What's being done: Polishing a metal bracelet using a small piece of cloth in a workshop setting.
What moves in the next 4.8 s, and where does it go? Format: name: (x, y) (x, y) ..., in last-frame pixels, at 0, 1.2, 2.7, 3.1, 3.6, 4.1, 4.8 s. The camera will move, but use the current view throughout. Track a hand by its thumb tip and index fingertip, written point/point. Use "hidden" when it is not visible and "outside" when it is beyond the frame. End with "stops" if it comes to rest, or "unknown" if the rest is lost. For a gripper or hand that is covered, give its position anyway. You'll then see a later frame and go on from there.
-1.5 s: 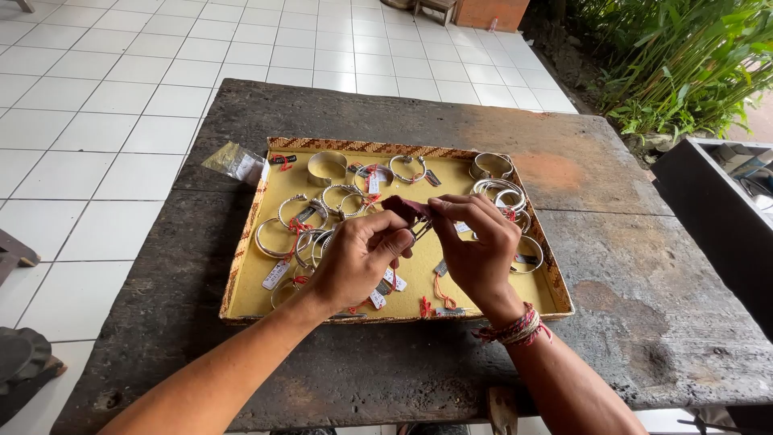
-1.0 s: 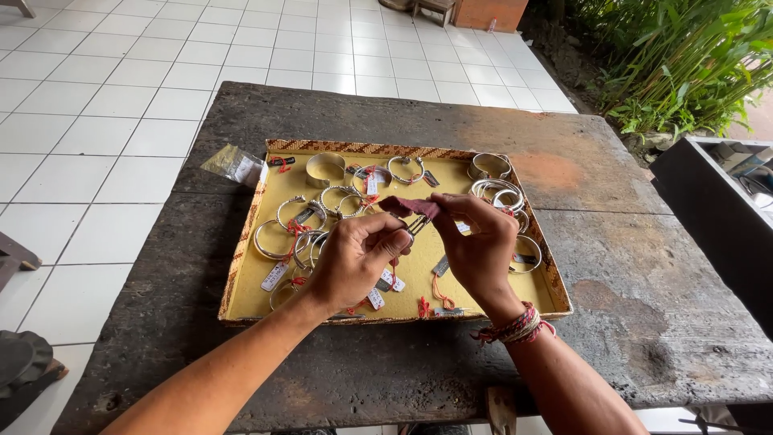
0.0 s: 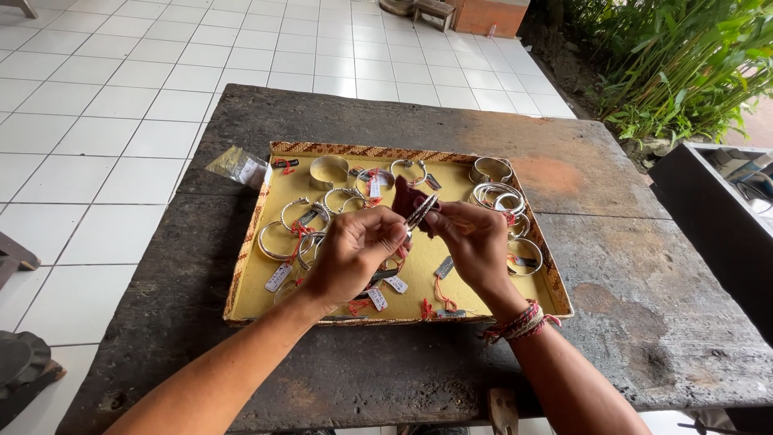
maroon polishing cloth: (408, 198) (418, 202) (406, 207) (411, 223) (405, 209) (406, 214) (407, 222)
silver double-band bracelet: (418, 217) (420, 222) (423, 221) (414, 240) (420, 219) (409, 251) (410, 236)
right hand: (426, 216)/(423, 211) (428, 217)/(428, 211) (426, 218)/(423, 207) (422, 217)/(413, 213) (431, 214)/(427, 203) (412, 226)/(400, 227) (407, 233)/(410, 215)

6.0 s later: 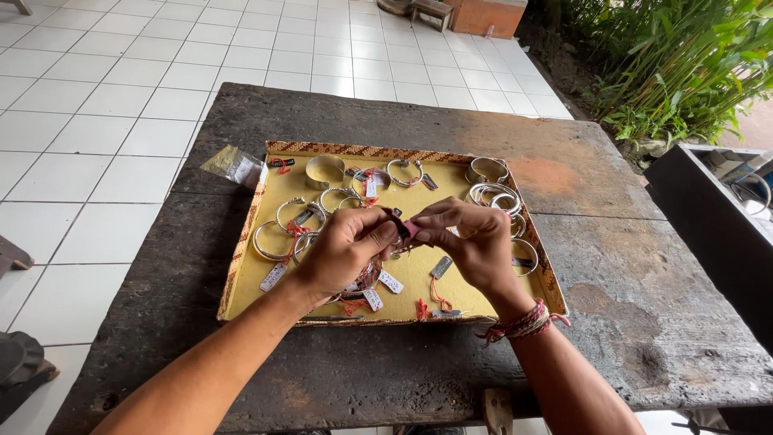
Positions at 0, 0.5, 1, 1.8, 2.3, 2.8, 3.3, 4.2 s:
maroon polishing cloth: (403, 227) (401, 237) (403, 243) (406, 227) (410, 200) (415, 200) (431, 203) (421, 230)
silver double-band bracelet: (400, 239) (398, 246) (400, 253) (403, 248) (401, 227) (420, 221) (405, 214) (412, 209)
left hand: (401, 220)/(404, 244) (401, 229)/(403, 251) (403, 233)/(405, 255) (394, 229)/(404, 246) (389, 217)/(396, 234) (401, 231)/(416, 236) (380, 208)/(391, 225) (389, 220)/(403, 229)
right hand: (412, 234)/(412, 227) (405, 245)/(406, 239) (405, 250)/(408, 246) (409, 241)/(412, 229) (428, 221)/(434, 206) (406, 220)/(411, 218) (437, 203)/(436, 199) (407, 216)/(415, 226)

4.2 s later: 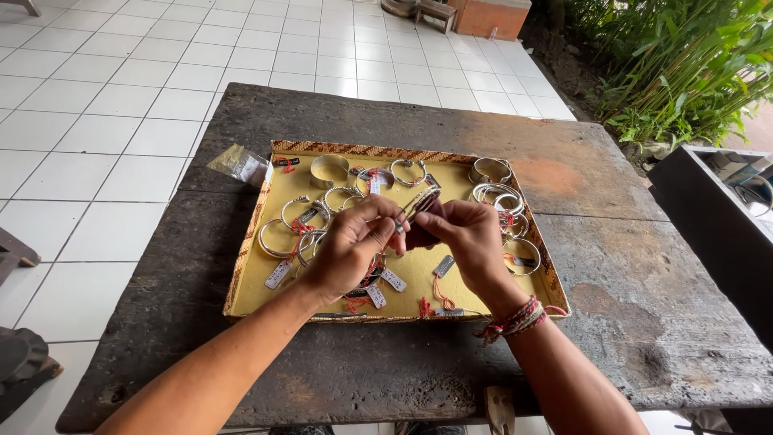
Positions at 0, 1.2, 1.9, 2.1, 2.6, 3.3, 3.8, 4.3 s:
maroon polishing cloth: (424, 228) (417, 222) (425, 234) (423, 232) (418, 232) (405, 237) stops
silver double-band bracelet: (415, 208) (392, 219) (400, 219) (395, 220) (398, 224) (397, 205) stops
left hand: (393, 218)/(407, 228) (395, 215)/(399, 221) (396, 216)/(405, 226) (398, 211)/(404, 223) (405, 228)/(418, 247) (393, 212)/(397, 221) (402, 215)/(398, 234) (408, 220)/(402, 232)
right hand: (411, 215)/(418, 225) (407, 233)/(412, 231) (431, 234)/(424, 241) (435, 237)/(418, 235) (405, 245)/(415, 235) (408, 241)/(401, 225) (401, 230)/(403, 232) (405, 232)/(407, 232)

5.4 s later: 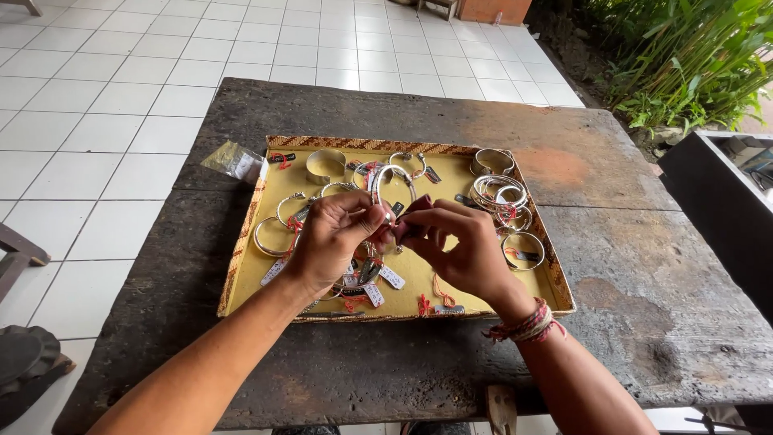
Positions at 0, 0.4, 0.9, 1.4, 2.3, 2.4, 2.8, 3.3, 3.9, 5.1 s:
maroon polishing cloth: (412, 217) (402, 219) (443, 185) (407, 212) (391, 223) (391, 226) (390, 228) (393, 279) (393, 275) (544, 192)
silver double-band bracelet: (393, 195) (386, 206) (376, 206) (388, 239) (361, 236) (362, 236) (364, 237) (367, 244) (370, 253) (516, 206)
left hand: (386, 207)/(388, 224) (388, 208)/(394, 223) (377, 195)/(387, 214) (394, 216)/(398, 253) (364, 217)/(364, 211) (362, 214)/(358, 205) (363, 219)/(360, 209) (387, 243)/(383, 233) (371, 226)/(363, 209) (337, 179)/(331, 162)
right hand: (405, 240)/(403, 223) (402, 233)/(398, 236) (440, 198)/(435, 197) (405, 222)/(403, 216) (390, 232)/(390, 229) (387, 236)/(386, 234) (384, 239)/(387, 234) (381, 267)/(388, 272) (388, 270)/(389, 272) (537, 189)/(529, 178)

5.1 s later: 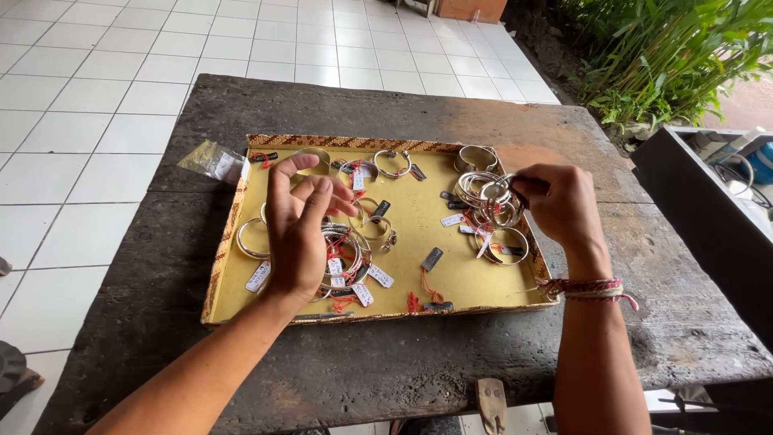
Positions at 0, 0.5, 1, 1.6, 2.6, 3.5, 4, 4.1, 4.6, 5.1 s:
maroon polishing cloth: (527, 187) (537, 191) hidden hidden (434, 234) (427, 225) (408, 236) (407, 240) (404, 227) (406, 274)
silver double-band bracelet: (501, 202) (508, 234) stops
ornamented metal bracelet: (376, 230) (376, 230) (376, 230) (388, 223) (399, 220) (393, 223) (391, 236) (392, 239) (394, 238) (385, 247)
left hand: (324, 178)/(316, 161) (305, 155)/(313, 146) (374, 255)/(377, 234) (373, 227)/(381, 222) (391, 234)/(393, 239) (391, 239)/(392, 243) (389, 229)/(392, 245) (388, 229)/(392, 246) (393, 236)/(399, 255) (386, 220)/(392, 234)
right hand: (520, 184)/(511, 174) (536, 182)/(532, 175) (395, 259)/(383, 250) (403, 229)/(395, 226) (418, 223)/(432, 215) (425, 201)/(430, 203) (412, 207)/(418, 205) (408, 209)/(403, 210) (413, 215)/(406, 205) (398, 256)/(400, 265)

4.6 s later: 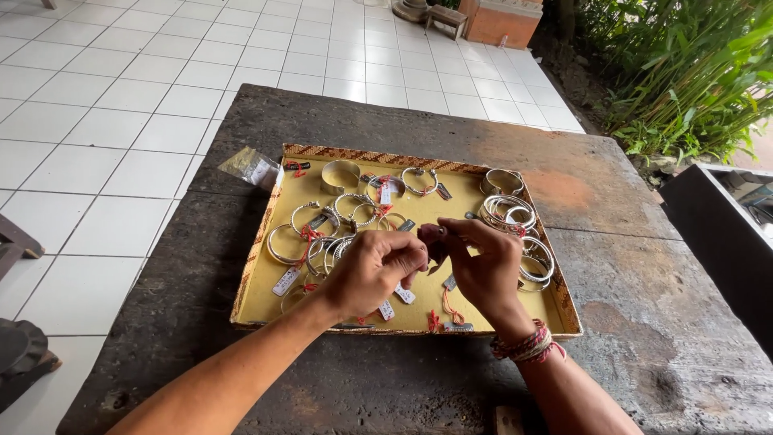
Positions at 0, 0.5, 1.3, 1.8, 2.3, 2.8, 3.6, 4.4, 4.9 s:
maroon polishing cloth: (434, 243) (436, 289) (427, 275) (431, 276) (444, 264) (444, 277) (433, 279) (433, 287) (433, 276)
ornamented metal bracelet: (428, 254) (418, 262) (412, 250) (414, 249) (427, 236) (430, 246) (418, 257) (420, 265) (419, 266)
left hand: (423, 251)/(427, 271) (419, 235)/(423, 249) (412, 226)/(414, 246) (413, 230)/(414, 247) (414, 235)/(416, 256) (420, 240)/(424, 260) (434, 264)/(400, 275) (417, 249)/(386, 273) (424, 256)/(401, 280)
right hand: (443, 232)/(438, 222) (429, 271)/(429, 280) (422, 250)/(425, 273) (426, 252)/(427, 271) (461, 236)/(445, 239) (459, 251)/(443, 254) (429, 276)/(436, 279) (435, 269)/(431, 270) (427, 274)/(423, 275)

